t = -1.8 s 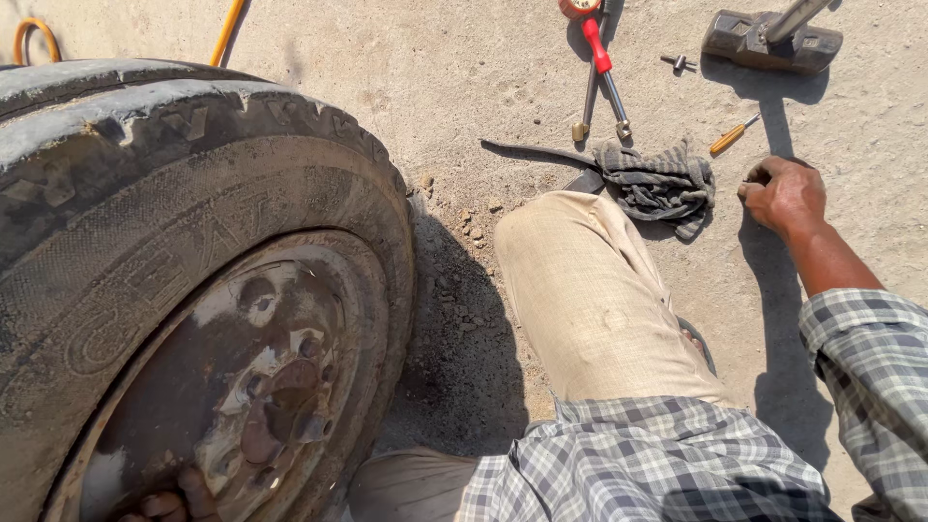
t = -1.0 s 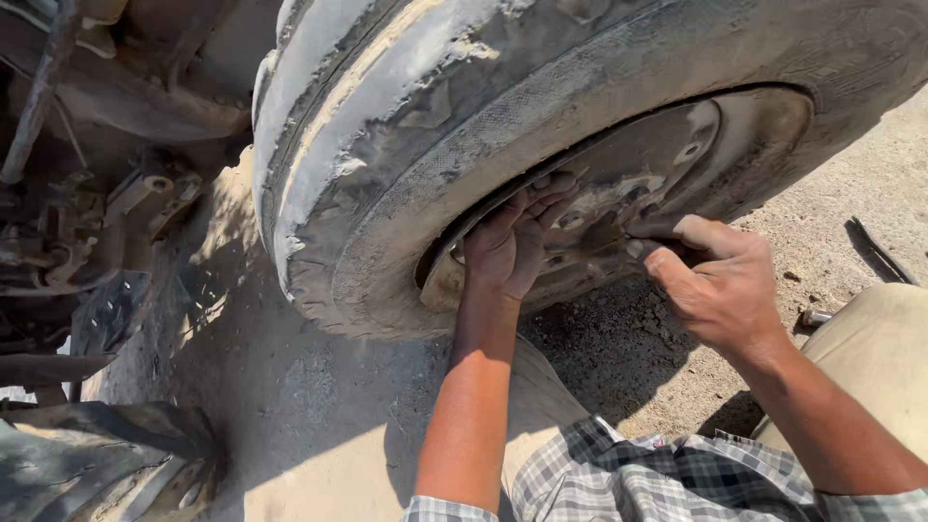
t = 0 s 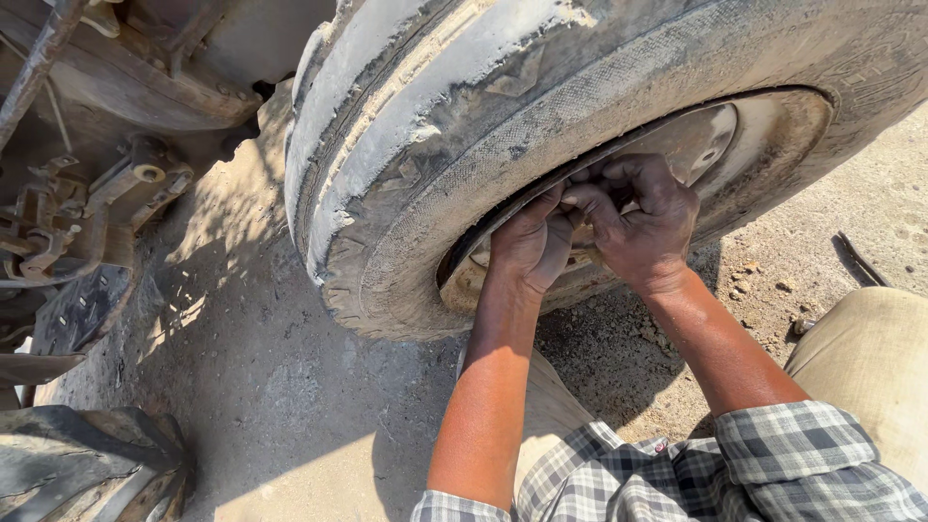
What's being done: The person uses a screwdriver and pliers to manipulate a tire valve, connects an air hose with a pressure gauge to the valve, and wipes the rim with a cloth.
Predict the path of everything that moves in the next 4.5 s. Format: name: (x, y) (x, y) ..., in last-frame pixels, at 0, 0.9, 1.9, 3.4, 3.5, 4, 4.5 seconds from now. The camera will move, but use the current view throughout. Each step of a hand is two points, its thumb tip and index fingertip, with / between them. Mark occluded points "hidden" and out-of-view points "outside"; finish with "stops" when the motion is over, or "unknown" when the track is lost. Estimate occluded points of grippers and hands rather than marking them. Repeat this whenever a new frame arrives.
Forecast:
small yellow-handled screwdriver: hidden outside hidden (626, 253) (625, 252) (628, 244) (617, 240)
left hand: (554, 183)/(554, 169) (541, 140)/(555, 137) (593, 196)/(617, 180) (590, 201)/(614, 191) (589, 199)/(614, 191) (591, 197)/(615, 188) (597, 198)/(628, 187)
right hand: (575, 183)/(611, 174) outside unknown

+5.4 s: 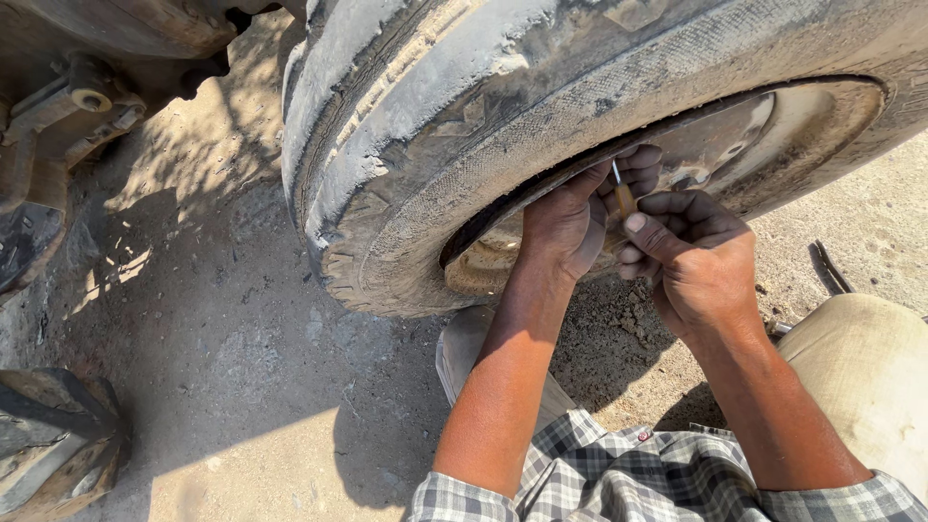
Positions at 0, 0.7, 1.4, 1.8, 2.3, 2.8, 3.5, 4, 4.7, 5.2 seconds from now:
small yellow-handled screwdriver: (624, 197) (631, 200) (629, 184) (627, 177) (630, 172) (645, 137) (635, 166) (616, 157) (605, 157) (663, 161)
left hand: (604, 151)/(627, 143) (603, 154)/(619, 141) (609, 153)/(619, 145) (607, 148)/(628, 151) (607, 139)/(626, 133) (622, 103)/(644, 98) (603, 121)/(629, 114) (590, 128)/(613, 121) (583, 125)/(599, 118) (573, 150)/(586, 137)
right hand: (633, 221)/(635, 209) (636, 211)/(630, 203) (636, 181)/(625, 189) (636, 180)/(620, 187) (643, 170)/(619, 181) (665, 132)/(634, 155) (633, 164)/(624, 158) (621, 160)/(611, 162) (626, 141)/(615, 178) (670, 163)/(649, 154)

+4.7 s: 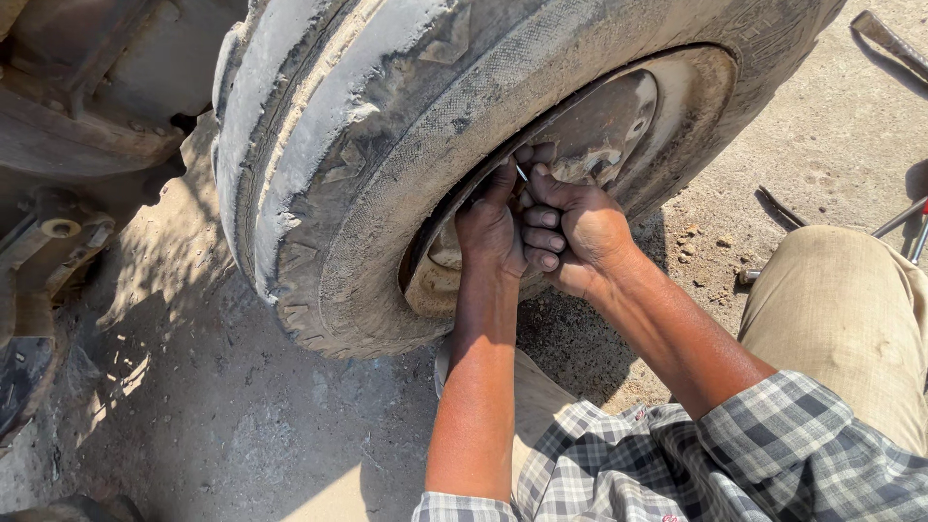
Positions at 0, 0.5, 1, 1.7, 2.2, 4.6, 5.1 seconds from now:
small yellow-handled screwdriver: (525, 178) (574, 180) (575, 159) (563, 176) hidden hidden hidden
brass-tipped air chuck on yellow hose: (902, 218) (902, 218) (902, 218) (902, 218) (902, 218) (925, 197) (691, 212)
left hand: (504, 154)/(519, 148) (498, 174)/(509, 164) (519, 176)/(517, 172) (514, 197)/(506, 180) (567, 161)/(570, 150) (573, 101)/(581, 89) (580, 120)/(569, 123)
right hand: (541, 165)/(535, 196) (578, 180)/(563, 176) (538, 164)/(534, 179) (540, 182)/(525, 192) outside (881, 343)/(867, 311) (693, 349)/(687, 302)

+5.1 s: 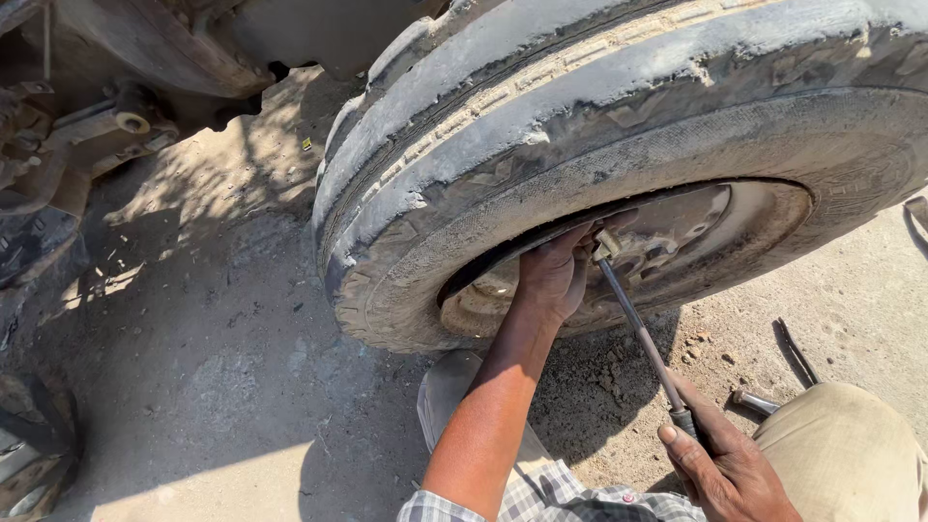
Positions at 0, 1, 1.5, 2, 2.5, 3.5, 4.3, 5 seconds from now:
brass-tipped air chuck on yellow hose: (648, 348) (556, 332) (537, 321) (531, 325) (529, 324) (486, 312) (453, 328) (464, 324)
left hand: (588, 215)/(579, 215) (586, 224)/(576, 227) (592, 228)/(581, 235) (590, 228)/(585, 226) (587, 226)/(585, 220) (590, 217)/(590, 212) (587, 215)/(587, 212) (580, 208)/(582, 207)
right hand: (667, 426)/(667, 380) (650, 429)/(620, 402) (635, 463)/(621, 426) (627, 453)/(616, 421) (630, 453)/(615, 421) (662, 444)/(626, 429) (650, 459)/(639, 427) (672, 449)/(657, 420)

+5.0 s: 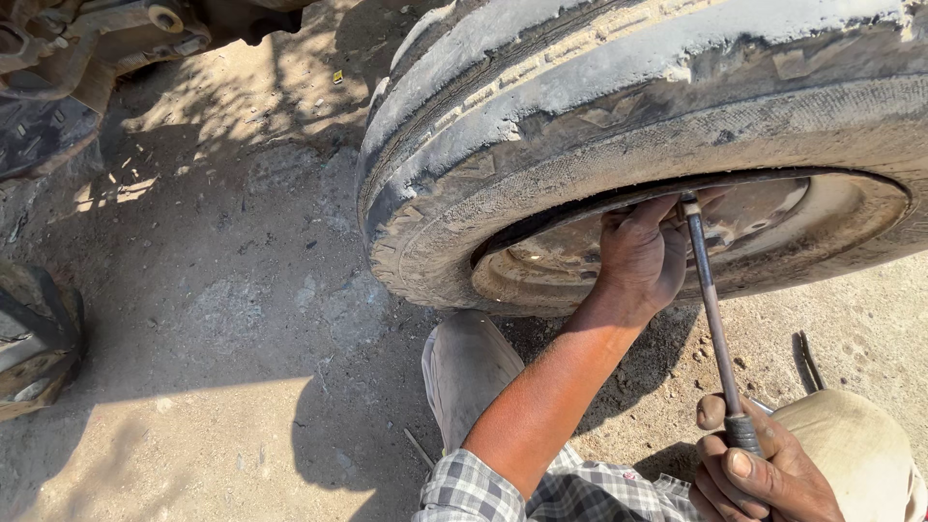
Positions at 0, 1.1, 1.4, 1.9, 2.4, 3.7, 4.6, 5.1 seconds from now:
brass-tipped air chuck on yellow hose: (716, 328) (746, 337) (749, 333) (756, 328) (756, 330) (719, 326) (735, 330) (800, 356)
right hand: (734, 446)/(710, 413) (758, 461)/(740, 420) (764, 466)/(749, 428) (765, 464)/(752, 426) (763, 460)/(748, 419) (738, 465)/(716, 420) (751, 464)/(725, 429) (783, 481)/(771, 434)

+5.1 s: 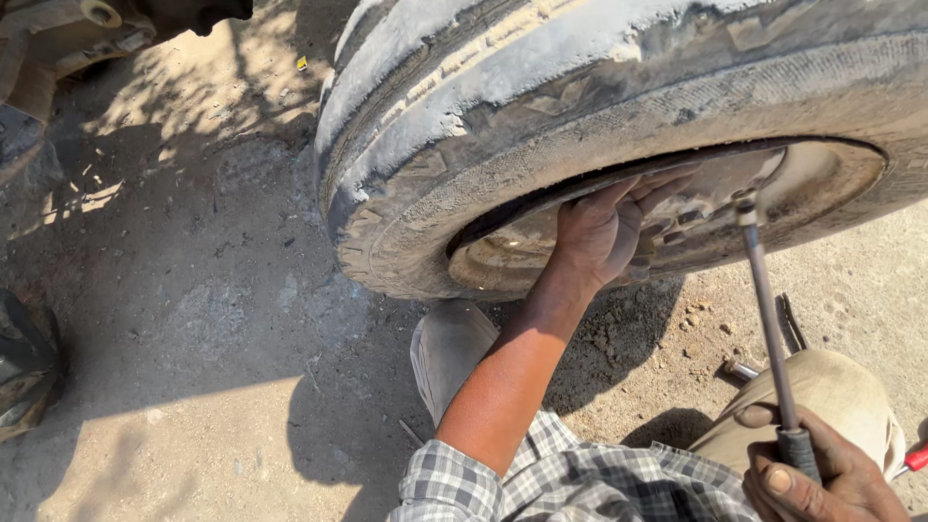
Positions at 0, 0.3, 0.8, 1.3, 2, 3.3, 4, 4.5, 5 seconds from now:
brass-tipped air chuck on yellow hose: (773, 339) (844, 305) (794, 310) (688, 336) (635, 319) (616, 304) (607, 302) (613, 296) (633, 292)
left hand: (636, 168)/(649, 163) (614, 180)/(634, 164) (587, 190)/(597, 192) (601, 195)/(623, 177) (611, 200)/(617, 193) (613, 191)/(622, 175) (614, 209)/(610, 203) (637, 196)/(636, 188) (659, 202)/(665, 202)
right hand: (762, 463)/(750, 419) (834, 415)/(792, 383) (818, 430)/(750, 392) (743, 410)/(676, 394) (656, 396)/(629, 380) (648, 353)/(614, 381) (615, 349)/(599, 387) (614, 342)/(591, 369) (625, 341)/(601, 366)

